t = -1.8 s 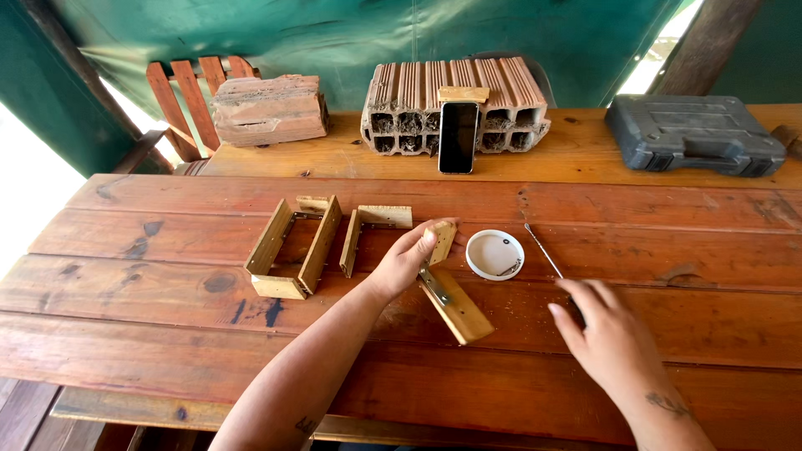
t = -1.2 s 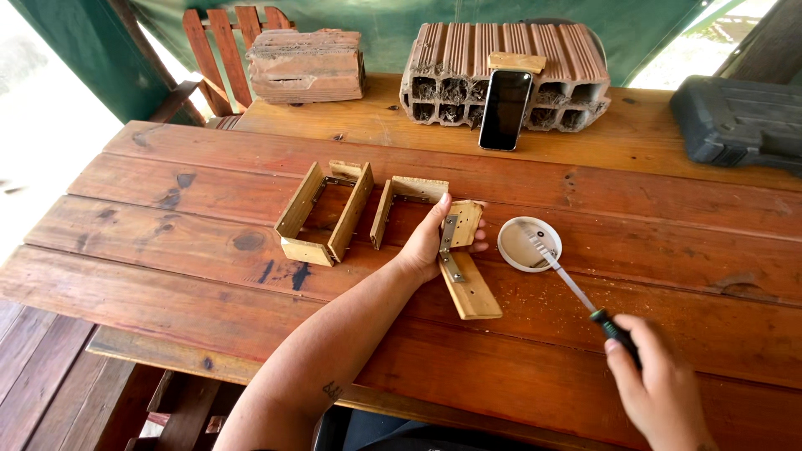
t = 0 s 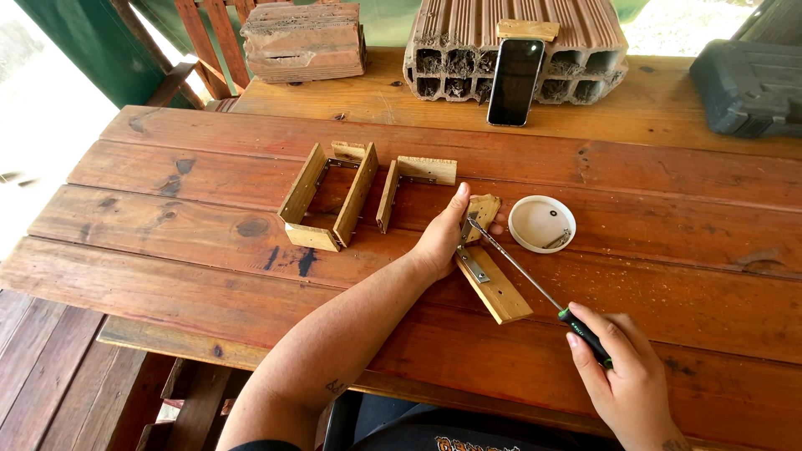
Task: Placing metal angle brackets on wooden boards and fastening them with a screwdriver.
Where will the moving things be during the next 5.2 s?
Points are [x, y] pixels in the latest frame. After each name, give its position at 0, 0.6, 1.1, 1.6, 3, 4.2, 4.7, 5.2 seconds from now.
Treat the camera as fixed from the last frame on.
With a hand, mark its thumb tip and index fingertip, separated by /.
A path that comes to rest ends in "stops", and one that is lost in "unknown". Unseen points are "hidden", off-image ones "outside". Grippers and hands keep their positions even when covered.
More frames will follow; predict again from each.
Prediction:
left hand: [464, 183]/[504, 207] [469, 186]/[497, 205] [478, 187]/[492, 208] [479, 191]/[484, 210] [473, 185]/[479, 200] stops
right hand: [575, 338]/[574, 305] [577, 338]/[575, 305] [603, 334]/[583, 321] [579, 335]/[582, 313] [593, 331]/[590, 302] [576, 329]/[583, 296] [584, 324]/[581, 309] [586, 324]/[583, 313]

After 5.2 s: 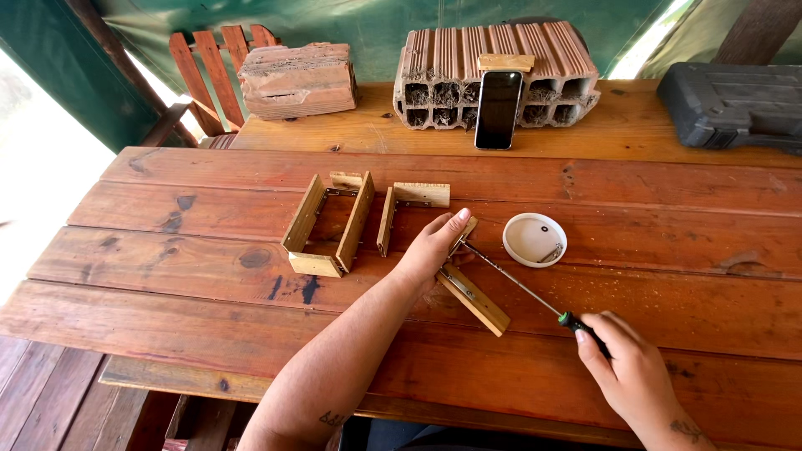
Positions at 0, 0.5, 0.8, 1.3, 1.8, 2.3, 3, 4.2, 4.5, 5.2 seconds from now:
L-shaped wooden board pair with metal bracket: [462, 283] [462, 281] [461, 282] [460, 279] [460, 277] [467, 271] [462, 276] [472, 291] [473, 291] [482, 289]
screwdriver with black and green handle: [545, 304] [545, 302] [544, 306] [544, 303] [545, 304] [546, 298] [546, 303] [604, 327] stops
left hand: [465, 210]/[472, 226] [464, 209]/[471, 222] [467, 211]/[472, 222] [463, 210]/[471, 221] [460, 209]/[468, 220] [459, 209]/[460, 214] [462, 207]/[469, 218] [476, 232]/[485, 223] [478, 225]/[484, 223] [489, 244]/[499, 225]
right hand: [580, 336]/[577, 325] [581, 341]/[577, 312] [581, 342]/[574, 322] [573, 338]/[575, 320] [578, 341]/[576, 316] [577, 341]/[576, 309] [568, 338]/[577, 313] [478, 249]/[466, 270] [475, 254]/[470, 263] [490, 244]/[480, 259]

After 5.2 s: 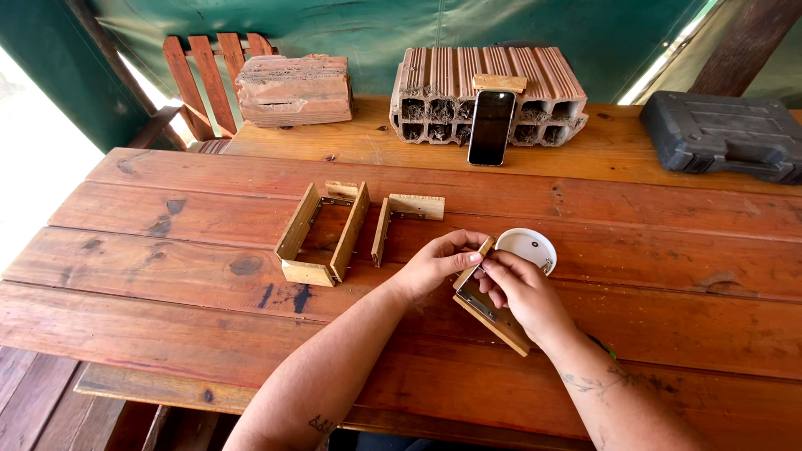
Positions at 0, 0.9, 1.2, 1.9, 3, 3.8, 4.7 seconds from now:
L-shaped wooden board pair with metal bracket: [479, 304] [480, 303] [478, 302] [460, 290] [458, 288] [473, 291] [468, 293]
screwdriver with black and green handle: [598, 345] [598, 345] [598, 345] [598, 345] [529, 326] [539, 327] [530, 331]
small metal screw: hidden [478, 264] [475, 263] [523, 260] hidden hidden hidden
left hand: [486, 260]/[496, 241] [477, 248]/[484, 238] [474, 246]/[482, 236] [462, 235]/[478, 237] [437, 224]/[470, 228] [459, 251]/[479, 238] [439, 219]/[469, 236]
right hand: [487, 259]/[476, 274] [480, 274]/[483, 260] [482, 264]/[475, 272] [528, 263]/[529, 256] [552, 356]/[557, 338] [562, 354]/[567, 339] [555, 359]/[556, 343]

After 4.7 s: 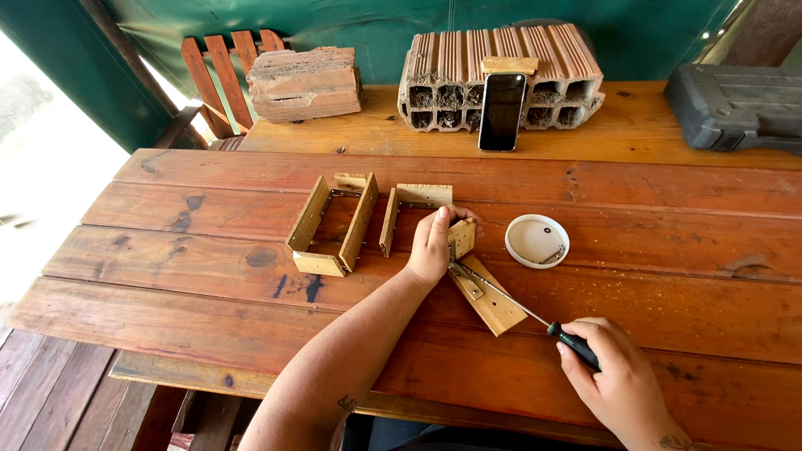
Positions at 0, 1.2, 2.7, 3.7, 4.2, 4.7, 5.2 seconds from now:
left hand: [444, 206]/[475, 222] [454, 219]/[478, 236] [450, 204]/[473, 219] [471, 243]/[482, 225] [465, 226]/[475, 206] stops
right hand: [564, 345]/[564, 329] [566, 349]/[573, 351] [566, 347]/[564, 325] [575, 350]/[566, 322] [557, 347]/[552, 334] [565, 347]/[562, 327] [554, 356]/[546, 318]

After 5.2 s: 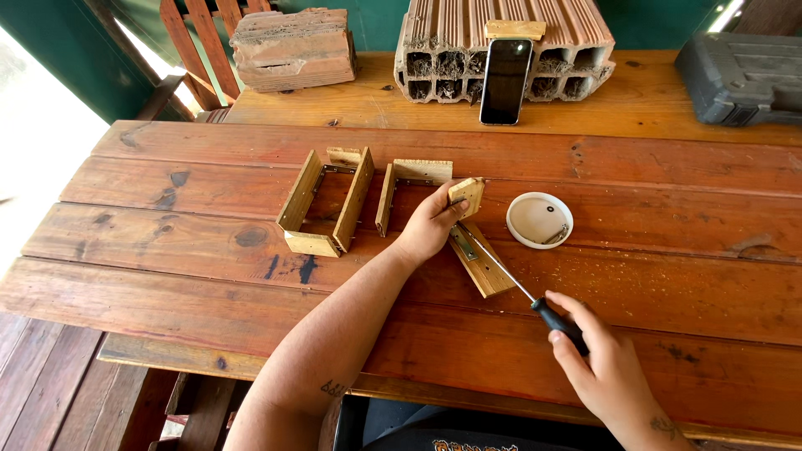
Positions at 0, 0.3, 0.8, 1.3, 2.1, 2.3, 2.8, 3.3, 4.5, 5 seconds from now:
L-shaped wooden board pair with metal bracket: [475, 246] [471, 242] [472, 242] [476, 241] [479, 242] [476, 239] [478, 241] [479, 241] [485, 240] [493, 240]
screwdriver with black and green handle: [526, 293] [526, 288] [525, 288] [528, 286] [535, 288] [531, 286] [535, 285] [535, 285] [540, 292] [545, 296]
right hand: [555, 337]/[548, 298] [556, 328]/[543, 297] [557, 328]/[543, 304] [556, 323]/[542, 296] [561, 318]/[559, 300] [554, 319]/[549, 292] [555, 313]/[555, 286] [548, 318]/[558, 280] [571, 317]/[553, 299] [573, 322]/[558, 300]

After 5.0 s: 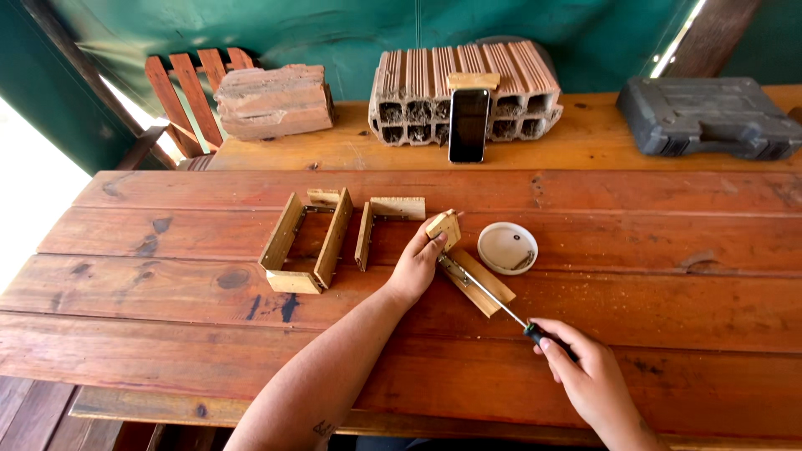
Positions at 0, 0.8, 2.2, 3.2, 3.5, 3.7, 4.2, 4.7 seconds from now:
L-shaped wooden board pair with metal bracket: [466, 269] [465, 273] [457, 264] [452, 263] stops
right hand: [545, 343]/[531, 322] [537, 350]/[532, 319] [523, 341]/[530, 319] [530, 334]/[530, 315] [528, 335]/[531, 322] [526, 336]/[528, 320] [523, 342]/[529, 323] [525, 336]/[526, 321]

